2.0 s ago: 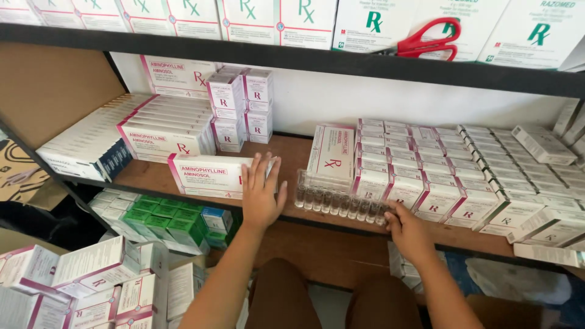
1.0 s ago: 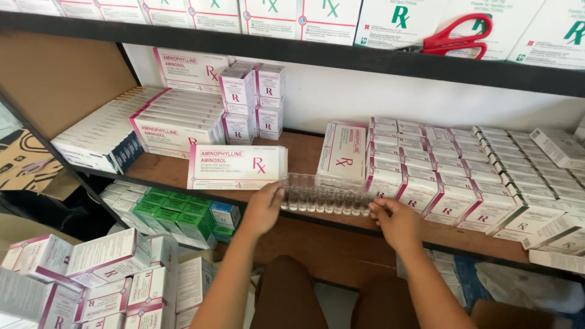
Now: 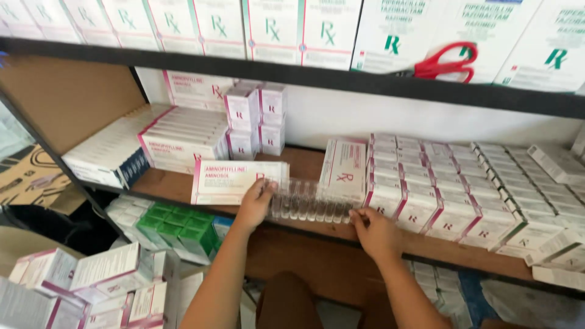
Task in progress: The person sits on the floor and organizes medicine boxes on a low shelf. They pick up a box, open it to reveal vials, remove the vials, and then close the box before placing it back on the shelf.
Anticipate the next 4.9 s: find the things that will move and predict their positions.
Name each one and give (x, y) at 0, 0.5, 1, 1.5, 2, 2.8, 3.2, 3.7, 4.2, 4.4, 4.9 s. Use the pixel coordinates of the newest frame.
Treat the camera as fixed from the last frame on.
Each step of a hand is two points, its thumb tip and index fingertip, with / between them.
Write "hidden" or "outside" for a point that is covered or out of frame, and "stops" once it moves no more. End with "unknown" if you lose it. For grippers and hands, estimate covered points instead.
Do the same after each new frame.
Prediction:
bunch of three glass ampoules: hidden hidden hidden hidden hidden (349, 210) (347, 209) (345, 210) (340, 211) (337, 209) (332, 204)
left hand: (274, 186)/(274, 188) (276, 183)/(274, 170) (271, 180)/(267, 176) stops
right hand: (351, 213)/(358, 216) (350, 216)/(356, 216) (344, 211)/(346, 202) (337, 209)/(351, 189) (341, 219)/(352, 194) (342, 223)/(352, 196) (342, 222)/(355, 198) (338, 209)/(344, 198) (336, 212)/(342, 202) (331, 212)/(335, 198) (326, 201)/(338, 195)

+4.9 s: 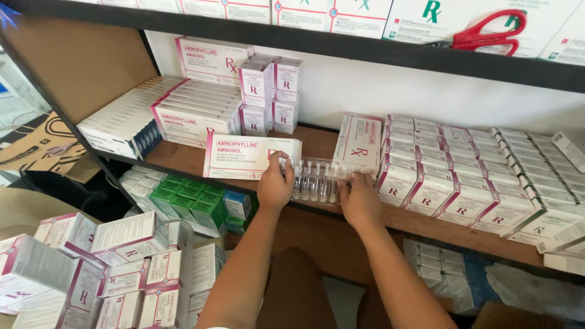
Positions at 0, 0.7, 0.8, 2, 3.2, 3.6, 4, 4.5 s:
bunch of three glass ampoules: (346, 186) (358, 195) (358, 195) (305, 144) (306, 147) (305, 149) (310, 145) (310, 145)
right hand: (340, 182)/(353, 176) (368, 185)/(368, 182) (368, 184)/(367, 182) (308, 144)/(313, 133) (319, 129)/(325, 132) (316, 132)/(321, 136) (340, 116)/(333, 120) (332, 180)/(342, 172)

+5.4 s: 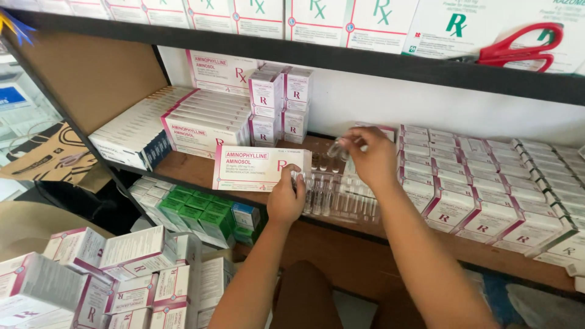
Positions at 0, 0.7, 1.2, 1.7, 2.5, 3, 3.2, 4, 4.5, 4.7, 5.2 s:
clear plastic ampoule tray: (342, 196) (337, 198) (340, 197) (330, 194) (334, 197) (340, 196) (338, 195) (338, 196) (339, 196) (339, 196) (350, 190)
pair of glass ampoules: (338, 149) (322, 161) stops
pair of glass ampoules: hidden hidden hidden (324, 186) (327, 181) (335, 159) (335, 160) (338, 161) (338, 161) (339, 160) (344, 165)
right hand: (345, 138)/(350, 132) (320, 162)/(324, 156) (323, 160)/(326, 155) (326, 178)/(334, 180) (329, 180)/(333, 175) (333, 147)/(340, 145) (333, 154)/(342, 152) (337, 163)/(343, 159) (340, 161)/(346, 157) (339, 159)/(348, 152) (311, 193)/(318, 188)

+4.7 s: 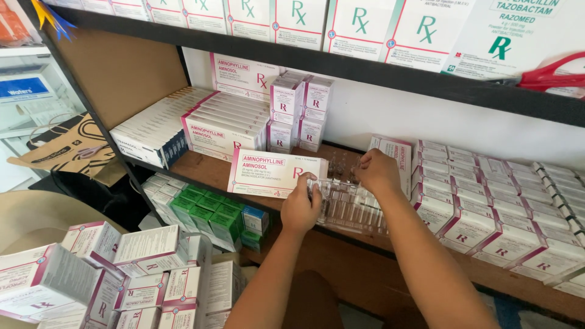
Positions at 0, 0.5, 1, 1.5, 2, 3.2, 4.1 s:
clear plastic ampoule tray: (354, 207) (365, 202) (372, 209) (353, 215) (359, 214) (373, 218) (348, 214)
clear glass ampoule: hidden (326, 201) (328, 205) (334, 191) (339, 173) (340, 181) (340, 181)
clear glass ampoule: hidden hidden hidden hidden hidden (321, 200) (350, 193)
left hand: (316, 186)/(312, 176) (312, 187)/(315, 176) (312, 192)/(316, 182) (315, 191)/(316, 187) (316, 192)/(312, 184) (315, 193)/(320, 186) (314, 189)/(313, 187)
right hand: (354, 169)/(364, 163) (325, 203)/(332, 198) (324, 205)/(331, 194) (339, 181)/(341, 179) (340, 171)/(344, 167) (319, 204)/(322, 200) (366, 194)/(350, 182)

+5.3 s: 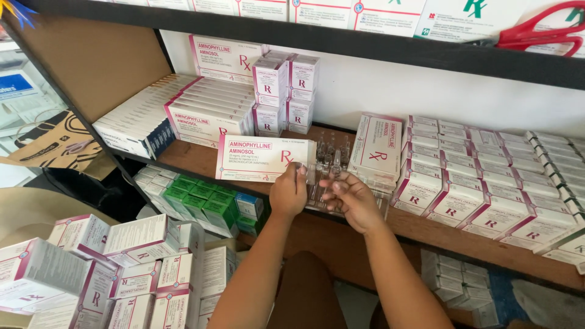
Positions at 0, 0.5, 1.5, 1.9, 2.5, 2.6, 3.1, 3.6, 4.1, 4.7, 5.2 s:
clear plastic ampoule tray: (340, 192) (341, 191) (355, 187) (343, 189) (349, 190) (350, 191) (341, 189) (337, 189) (359, 187) (339, 191) (346, 191)
clear glass ampoule: (335, 168) (329, 171) (314, 182) (329, 150) (340, 151) (345, 161) (330, 182) (316, 175) (312, 181) (325, 153) (333, 146)
left hand: (302, 169)/(301, 169) (303, 167)/(302, 167) (308, 167)/(310, 171) (308, 168)/(308, 171) (307, 169)/(305, 171) (306, 169)/(305, 171) (306, 167)/(305, 171) (303, 167)/(306, 171) (307, 168)/(306, 166) (315, 173)/(306, 173) (316, 174)/(308, 175)
right hand: (337, 184)/(332, 177) (331, 188)/(334, 179) (308, 199)/(320, 181) (333, 149)/(338, 142) (361, 130)/(356, 130) (359, 138)/(350, 136) (334, 161)/(320, 156) (330, 160)/(322, 152) (318, 179)/(313, 165) (324, 147)/(328, 141) (336, 141)/(339, 136)

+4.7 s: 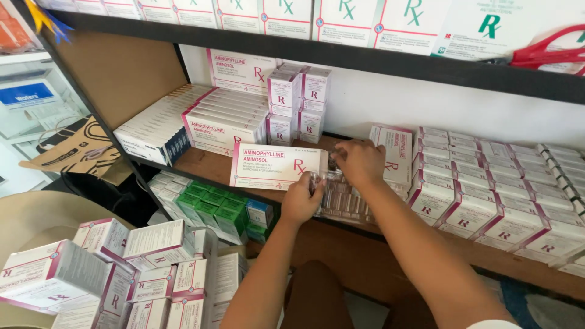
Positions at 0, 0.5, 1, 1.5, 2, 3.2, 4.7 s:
clear glass ampoule: (335, 162) (343, 155) (362, 173) (373, 192) (364, 188) (335, 189) (353, 179)
left hand: (325, 180)/(316, 180) (325, 182)/(317, 182) (324, 181)/(315, 182) (326, 181)/(315, 181) (326, 181)/(316, 178) (338, 191)/(318, 180) (338, 194)/(318, 181)
right hand: (333, 156)/(338, 150) (346, 150)/(349, 145) (373, 153)/(363, 144) (378, 164)/(375, 171) (377, 165)/(369, 159) (337, 185)/(345, 172) (372, 157)/(378, 146)

